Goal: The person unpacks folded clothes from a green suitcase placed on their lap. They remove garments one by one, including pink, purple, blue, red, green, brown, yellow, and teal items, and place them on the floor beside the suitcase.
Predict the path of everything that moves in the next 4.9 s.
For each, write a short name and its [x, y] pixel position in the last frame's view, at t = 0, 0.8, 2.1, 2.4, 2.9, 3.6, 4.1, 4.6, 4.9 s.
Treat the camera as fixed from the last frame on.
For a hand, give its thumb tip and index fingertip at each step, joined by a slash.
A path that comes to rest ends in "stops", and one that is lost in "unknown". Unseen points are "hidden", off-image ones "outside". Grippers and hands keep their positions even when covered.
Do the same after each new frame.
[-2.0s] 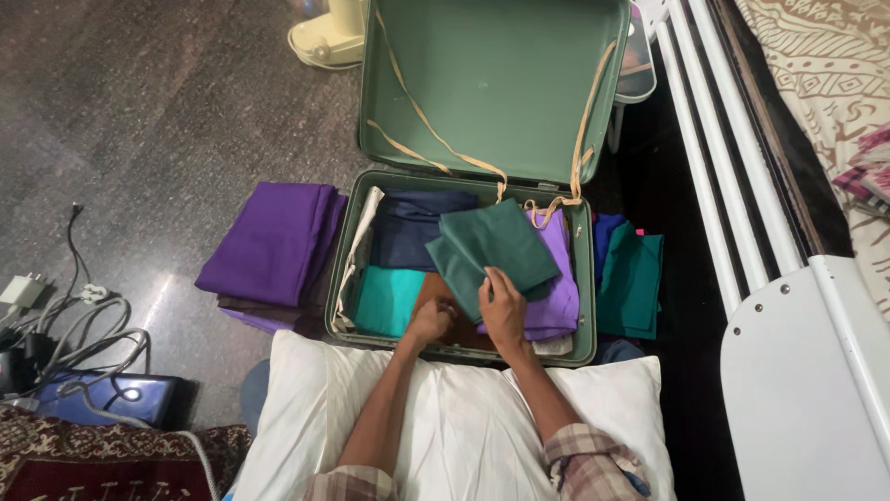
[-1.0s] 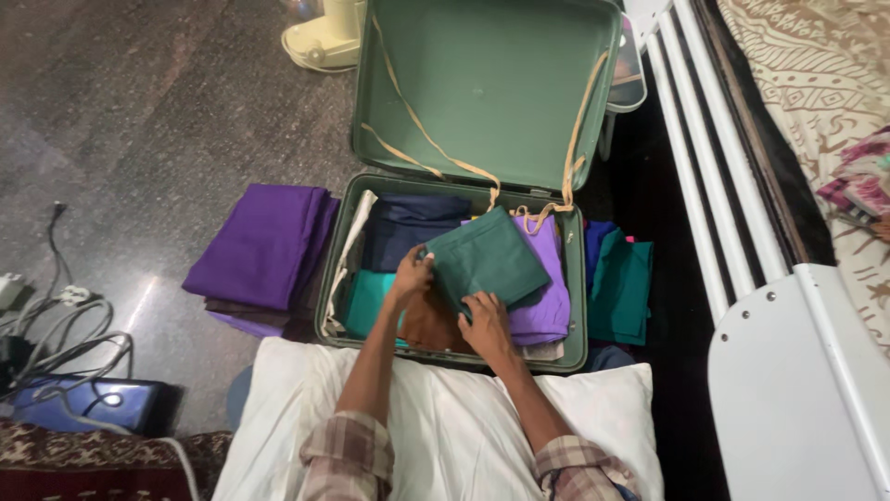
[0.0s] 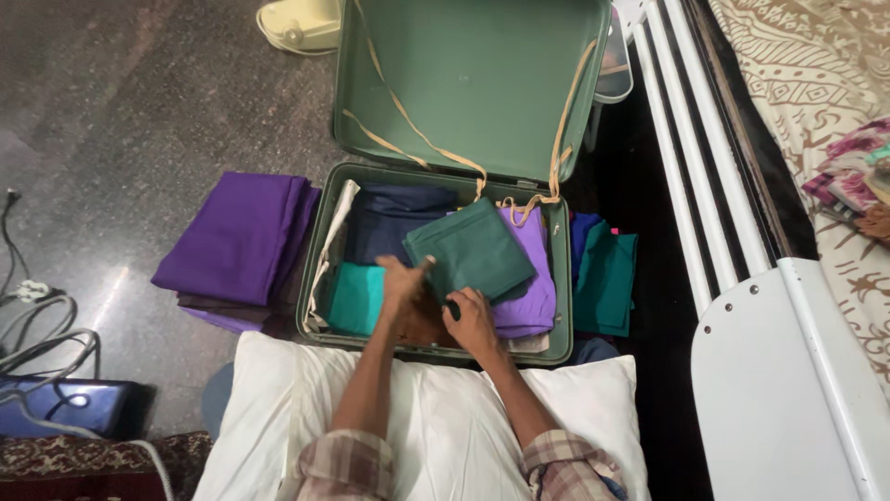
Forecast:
dark green folded cloth: [471, 255] [265, 163] [234, 254] stops
lavender folded cloth: [531, 285] [531, 285] [498, 277] [496, 271] [434, 270] [417, 255] [410, 246] stops
knotted beige suitcase strap: [551, 186] [551, 186] [551, 186] [551, 186] [551, 186] [540, 197] [515, 82] [493, 150] [493, 150]
left hand: [432, 262]/[392, 265] [250, 214]/[240, 206] [457, 315]/[457, 315] [444, 287]/[450, 286] [388, 270]/[397, 269] [386, 292]/[361, 290] [387, 295]/[362, 294] stops
right hand: [447, 309]/[450, 298] [493, 278]/[495, 277] [463, 341]/[484, 286] [473, 301]/[485, 277] [428, 300]/[441, 274] [506, 221]/[507, 214] [527, 76]/[546, 43] [456, 213]/[461, 209] [470, 200]/[472, 202]

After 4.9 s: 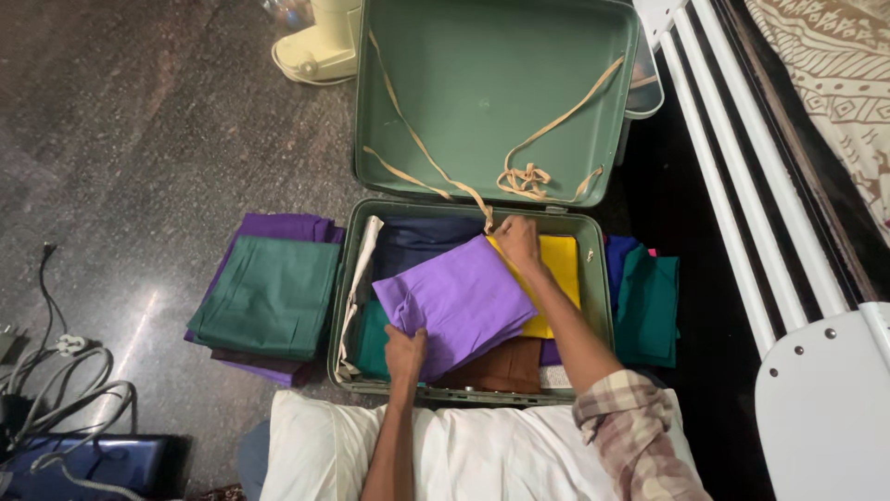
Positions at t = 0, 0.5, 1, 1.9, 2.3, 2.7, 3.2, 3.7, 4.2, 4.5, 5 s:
lavender folded cloth: [453, 303] [451, 308] [452, 304] [455, 304] [476, 296] [467, 309] [466, 306] [259, 282] [260, 299] stops
yellow folded cloth: [553, 278] [553, 278] [553, 278] [553, 278] [553, 278] [553, 278] [553, 278] [553, 278] [553, 278] [552, 297] [488, 329]
long beige suitcase strap: [431, 160] [431, 165] [460, 168] stops
left hand: [422, 329]/[396, 331] [422, 332]/[394, 331] [422, 330]/[396, 330] [452, 314]/[444, 288] [423, 304]/[407, 293] [410, 308]/[398, 306] [432, 313]/[426, 294] [264, 327]/[217, 314] [348, 299]/[323, 284] [470, 347]/[461, 337] [443, 313]/[466, 314]
right hand: [501, 226]/[503, 229] [483, 237]/[479, 226] [545, 199]/[544, 192] [487, 346]/[501, 308] [506, 356]/[500, 316] [508, 329]/[523, 317] [542, 312]/[536, 309] [529, 319]/[524, 320] [524, 336]/[528, 304] [526, 326]/[521, 301] [472, 337]/[482, 298]

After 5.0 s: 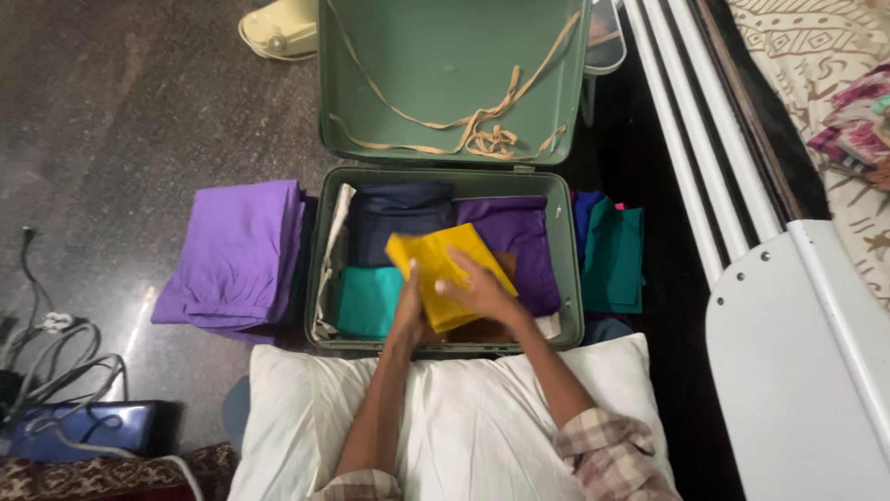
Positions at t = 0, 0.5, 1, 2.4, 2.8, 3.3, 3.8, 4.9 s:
yellow folded cloth: [451, 274] [445, 281] [454, 275] [447, 264] [446, 265] [448, 264] [449, 263] [447, 253]
left hand: [415, 270]/[439, 272] [421, 282]/[424, 272] [414, 278]/[430, 280] [422, 292]/[410, 284] [399, 284]/[384, 278] [352, 285]/[336, 280] [343, 266]/[342, 258] [414, 275]/[403, 280]
right hand: [440, 286]/[449, 252] [464, 282]/[461, 264] [428, 309]/[429, 277] [488, 286]/[497, 279] [486, 283]/[493, 279] [488, 284]/[495, 278] [487, 284]/[493, 280] [494, 268]/[490, 262]

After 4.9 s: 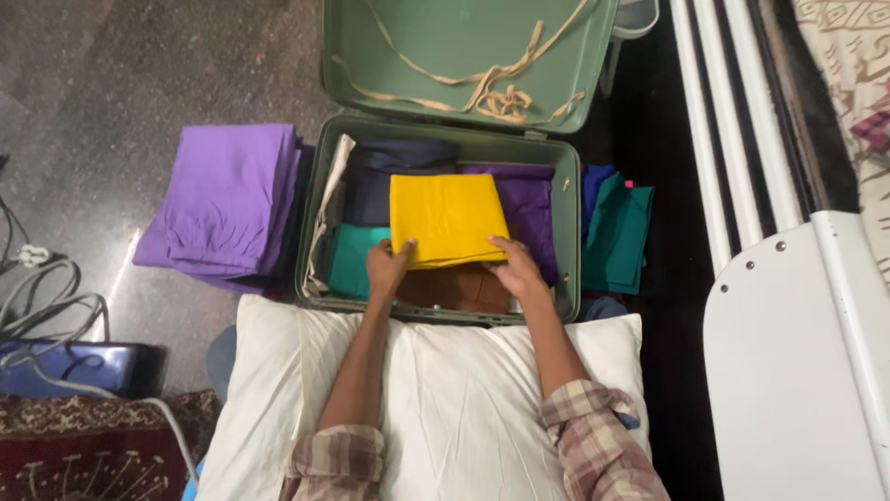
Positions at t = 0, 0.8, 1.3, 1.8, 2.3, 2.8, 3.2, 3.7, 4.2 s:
yellow folded cloth: [446, 218] [422, 198] [191, 169] [211, 211] stops
brown folded cloth: [452, 287] [452, 287] [452, 287] [451, 263] [461, 260] [464, 262] [487, 245] [447, 237] [458, 228]
left hand: [411, 239]/[399, 244] [402, 215]/[398, 181] [233, 231]/[182, 214] [271, 232]/[209, 221] [419, 264]/[390, 254] [421, 257]/[409, 262] [435, 240]/[428, 221] [417, 251]/[409, 251] [427, 247]/[426, 238]
right hand: [492, 238]/[489, 232] [508, 222]/[484, 227] [501, 230]/[483, 235] [498, 258]/[520, 245] [487, 260]/[506, 255] [490, 250]/[495, 247] [534, 228]/[526, 226] [471, 261]/[484, 278] [431, 275]/[454, 235]

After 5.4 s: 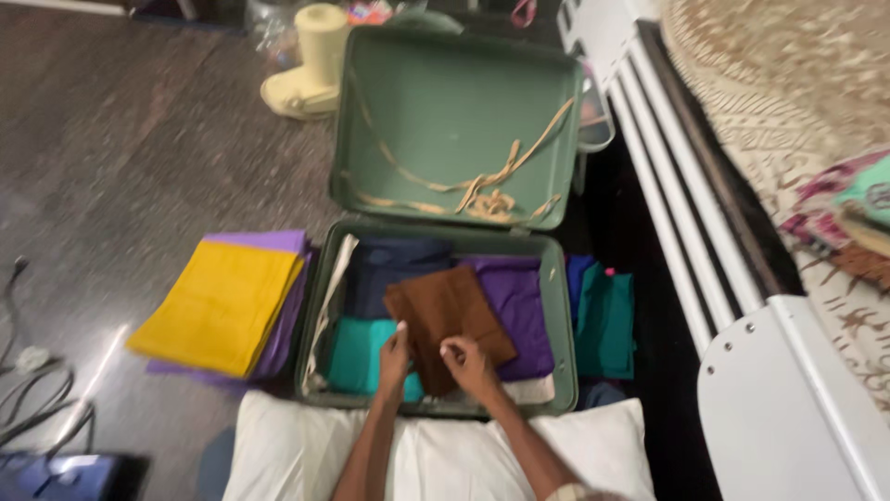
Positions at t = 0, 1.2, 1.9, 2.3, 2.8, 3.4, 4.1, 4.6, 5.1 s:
brown folded cloth: [448, 324] [217, 242] [234, 300] stops
dark purple folded cloth: [513, 309] [513, 309] [513, 309] [508, 324] [508, 319] [443, 329] [450, 327] [451, 330] [458, 331]
left hand: [402, 325]/[411, 346] [206, 302]/[200, 295] [336, 311]/[315, 285] [448, 379]/[447, 363] [453, 378]/[449, 364] [404, 318]/[428, 321] [410, 321]/[429, 323] [427, 326]/[444, 337] [407, 328]/[425, 330]
right hand: [443, 350]/[445, 344] [498, 331]/[493, 330] [461, 365]/[474, 337] [476, 378]/[466, 343] [494, 326]/[505, 321] [461, 329]/[461, 308] [449, 336]/[442, 336] [436, 345]/[449, 323] [499, 323]/[501, 315]

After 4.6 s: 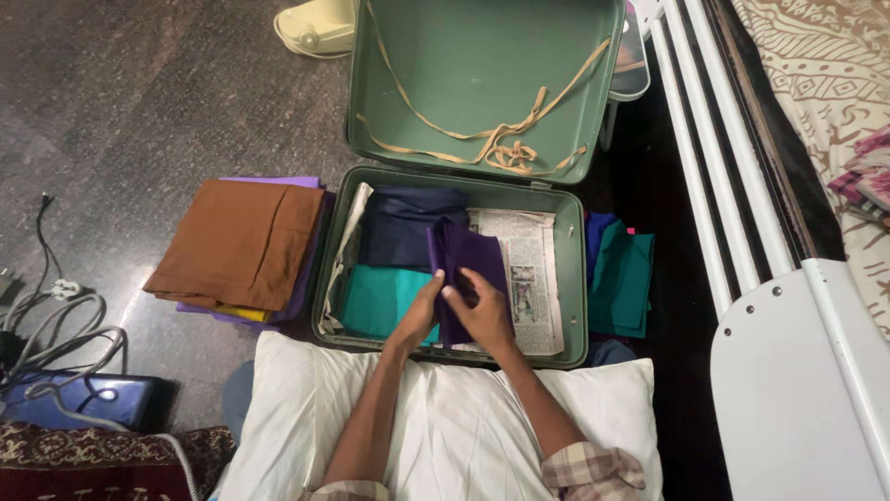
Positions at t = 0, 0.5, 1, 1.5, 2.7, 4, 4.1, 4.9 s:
dark purple folded cloth: [466, 276] [471, 278] [467, 280] [449, 279] [244, 238] stops
navy folded cloth: [406, 224] [406, 224] [406, 224] [406, 224] [406, 224] [475, 222] [472, 252] [478, 282]
left hand: [440, 273]/[458, 284] [420, 274]/[438, 276] [422, 270]/[435, 281] [425, 259]/[418, 255] [231, 284]/[183, 299] [393, 248]/[442, 253] [414, 266]/[425, 258] [445, 288]/[439, 282]
right hand: [449, 292]/[463, 270] [515, 270]/[518, 261] [447, 287]/[442, 262] [494, 266]/[483, 266] [471, 271]/[475, 264] [539, 236]/[529, 224] [531, 264]/[526, 257] [467, 296]/[483, 288]

